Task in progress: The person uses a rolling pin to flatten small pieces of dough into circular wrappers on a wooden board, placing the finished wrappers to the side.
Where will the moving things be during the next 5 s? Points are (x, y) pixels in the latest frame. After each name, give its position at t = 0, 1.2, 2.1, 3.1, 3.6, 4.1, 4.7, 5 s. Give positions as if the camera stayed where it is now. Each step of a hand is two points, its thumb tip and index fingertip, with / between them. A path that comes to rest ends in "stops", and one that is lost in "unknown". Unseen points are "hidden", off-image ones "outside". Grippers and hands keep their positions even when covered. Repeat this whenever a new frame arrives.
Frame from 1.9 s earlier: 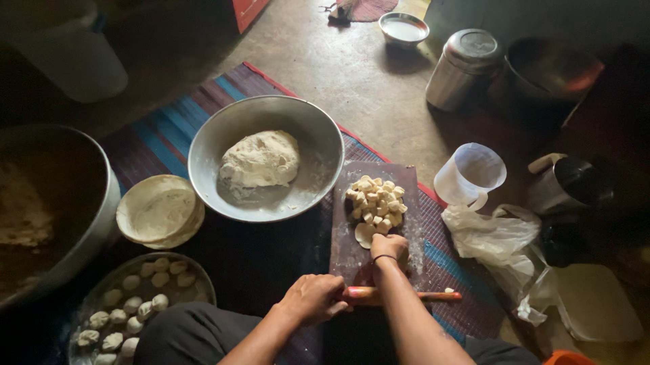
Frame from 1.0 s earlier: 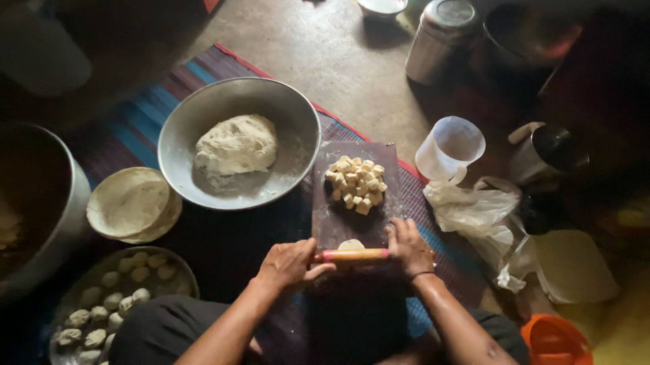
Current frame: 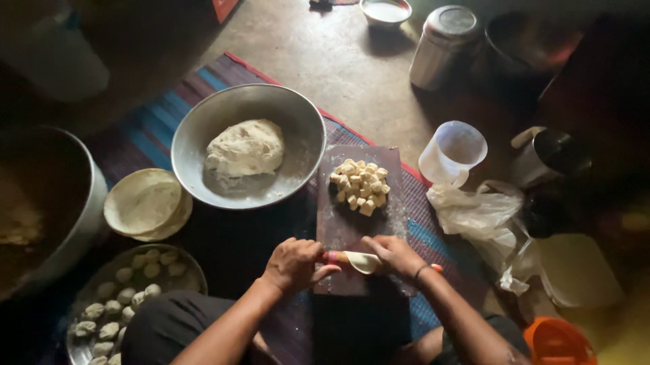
wooden rolling pin: (355, 261) (363, 253) (362, 258) (369, 284) (370, 277) (360, 269) (356, 275) (359, 282)
dough piece / round wrapper: (364, 263) (362, 274) (362, 274) (379, 215) (387, 157) (390, 168) stops
dough piece / round wrapper: hidden hidden hidden hidden hidden hidden (371, 229) (360, 255)
left hand: (338, 272)/(318, 262) (342, 233)/(322, 204) (340, 246)/(322, 220) (341, 297)/(331, 283) (347, 287)/(331, 278) (341, 283)/(324, 274) (338, 286)/(324, 273) (337, 293)/(323, 279)
right hand: (366, 243)/(368, 255) (404, 224)/(405, 210) (401, 231)/(403, 217) (389, 203)/(386, 201) (383, 184)/(381, 173) (371, 224)/(367, 211) (373, 236)/(370, 223) (362, 257)/(360, 238)

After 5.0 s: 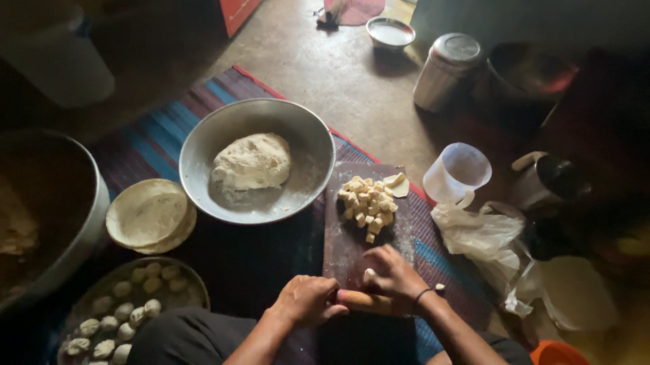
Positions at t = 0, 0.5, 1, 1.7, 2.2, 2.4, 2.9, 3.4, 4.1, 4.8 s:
wooden rolling pin: (366, 301) (365, 312) (371, 279) (377, 277) (375, 274) (378, 285) (376, 316) (369, 299) (376, 272) (375, 314)
left hand: (343, 312)/(329, 296) (343, 314)/(328, 298) (346, 294)/(335, 279) (360, 250)/(344, 214) (356, 249)/(345, 217) (358, 273)/(345, 242) (359, 329)/(339, 313) (356, 310)/(339, 291) (360, 253)/(343, 219) (364, 329)/(344, 314)
right hand: (367, 275)/(365, 256) (326, 252)/(341, 218) (404, 250)/(410, 236) (404, 250)/(416, 236) (402, 247)/(415, 233) (405, 257)/(420, 243) (371, 264)/(370, 257) (392, 268)/(398, 260) (408, 245)/(416, 229) (384, 276)/(377, 257)

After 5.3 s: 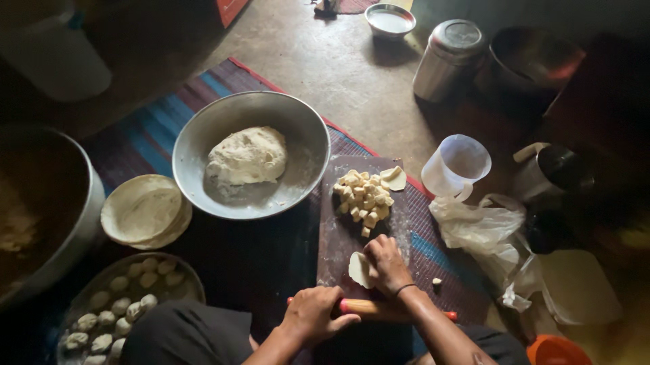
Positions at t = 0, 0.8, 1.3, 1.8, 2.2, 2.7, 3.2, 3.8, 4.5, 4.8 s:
wooden rolling pin: (372, 308) (365, 286) (370, 275) (366, 274) (375, 275) (382, 266) (384, 262) (379, 266) (367, 300) (366, 303)
dough piece / round wrapper: (360, 269) (388, 178) stops
left hand: (357, 319)/(337, 304) (353, 300)/(336, 284) outside (344, 250)/(339, 248) (398, 297)/(392, 257) (368, 278)/(370, 254) (374, 276)/(376, 251) (348, 273)/(358, 258) (342, 312)/(346, 295) (340, 315)/(343, 298)
right hand: (361, 257)/(367, 254) (380, 289)/(374, 266) (391, 294)/(388, 270) (387, 293)/(384, 271) (393, 290)/(386, 269) (406, 258)/(406, 245) (429, 251)/(428, 241) (413, 242)/(409, 236) (368, 265)/(362, 246) (319, 259)/(316, 233)

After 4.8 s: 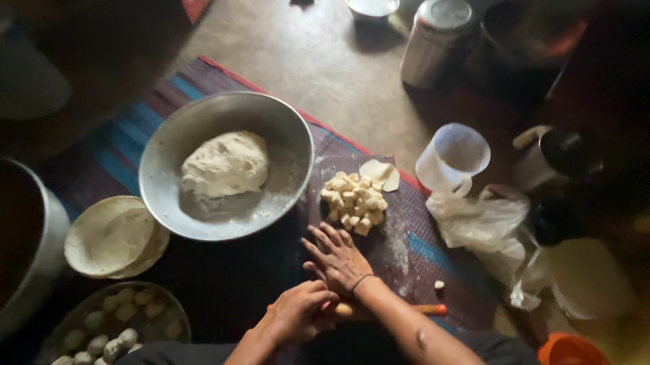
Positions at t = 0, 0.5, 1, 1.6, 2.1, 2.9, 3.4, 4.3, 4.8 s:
wooden rolling pin: (357, 309) (360, 300) (363, 282) (368, 272) (369, 282) (356, 314) (363, 271) (364, 274) (361, 310)
dough piece / round wrapper: (356, 268) (356, 268) (356, 268) (356, 268) (356, 268) (344, 289) (355, 264) (355, 264) (350, 272)
left hand: (332, 324)/(333, 306) (333, 318)/(335, 300) (342, 255)/(318, 219) (351, 242)/(332, 202) (346, 276)/(331, 241) (346, 326)/(325, 306) (343, 272)/(321, 235) (345, 273)/(329, 238) (345, 323)/(325, 306)
right hand: (307, 263)/(302, 236) (374, 245)/(364, 220) (395, 244)/(405, 227) (397, 243)/(409, 224) (399, 256)/(410, 234) (348, 267)/(348, 257) (397, 246)/(407, 234) (400, 245)/(410, 229) (357, 254)/(354, 245)

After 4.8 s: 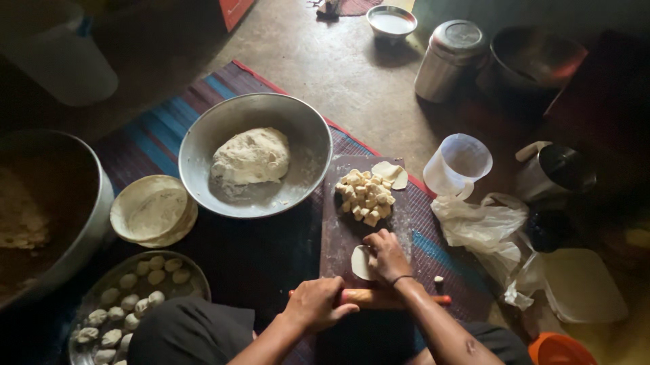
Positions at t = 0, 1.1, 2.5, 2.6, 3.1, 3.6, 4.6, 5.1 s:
wooden rolling pin: (371, 298) (375, 294) (363, 311) (358, 322) (368, 274) (369, 265) (374, 269) (366, 304)
dough piece / round wrapper: (363, 262) (385, 170) stops
dough piece / round wrapper: hidden hidden hidden hidden (368, 264) (368, 264) (368, 264) (361, 275)
left hand: (356, 308)/(338, 293) (359, 303)/(339, 292) (350, 326)/(336, 309) (350, 331)/(337, 311) (352, 286)/(335, 272) (352, 246)/(340, 213) (355, 263)/(342, 229) (352, 320)/(337, 303)
right hand: (367, 251)/(365, 242) (400, 186)/(396, 179) (315, 270)/(316, 238) (314, 271)/(318, 238) (397, 236)/(405, 225) (399, 244)/(412, 229) (405, 247)/(419, 231) (364, 262)/(366, 256)

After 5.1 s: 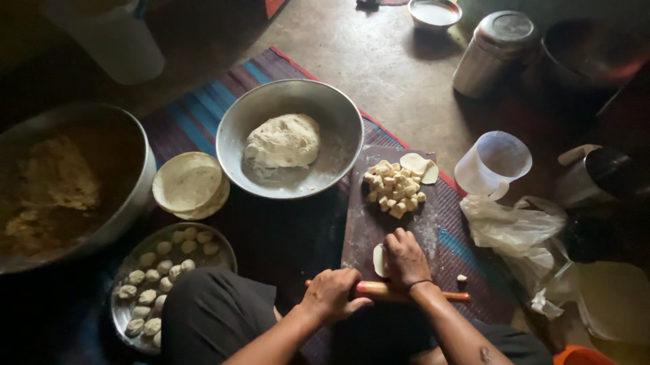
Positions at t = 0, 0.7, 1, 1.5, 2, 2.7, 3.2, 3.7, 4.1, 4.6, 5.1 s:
wooden rolling pin: (384, 290) (381, 293) (381, 291) (381, 295) (380, 279) (383, 271) (392, 251) (395, 243) (386, 263) (388, 302) (383, 261)
dough piece / round wrapper: (381, 260) (377, 264) (379, 260) (386, 273) (386, 228) (384, 245) (387, 242) (387, 242) (387, 242) (384, 265) (385, 246)
left hand: (369, 304)/(355, 286) (366, 304)/(350, 288) (364, 304)/(350, 286) (366, 303)/(354, 284) (362, 289)/(351, 275) (366, 286)/(355, 268) (374, 242)/(362, 206) (380, 222)/(366, 185) (370, 274)/(353, 251) (371, 310)/(356, 296) (367, 266)/(354, 233)
right hand: (384, 251)/(387, 245) (382, 260)/(382, 245) (385, 256)/(389, 245) (396, 268)/(401, 254) (399, 241)/(395, 236) (388, 247)/(390, 239) (427, 231)/(435, 222) (423, 226)/(435, 213) (424, 252)/(434, 235) (389, 259)/(386, 248) (419, 245)/(429, 233)

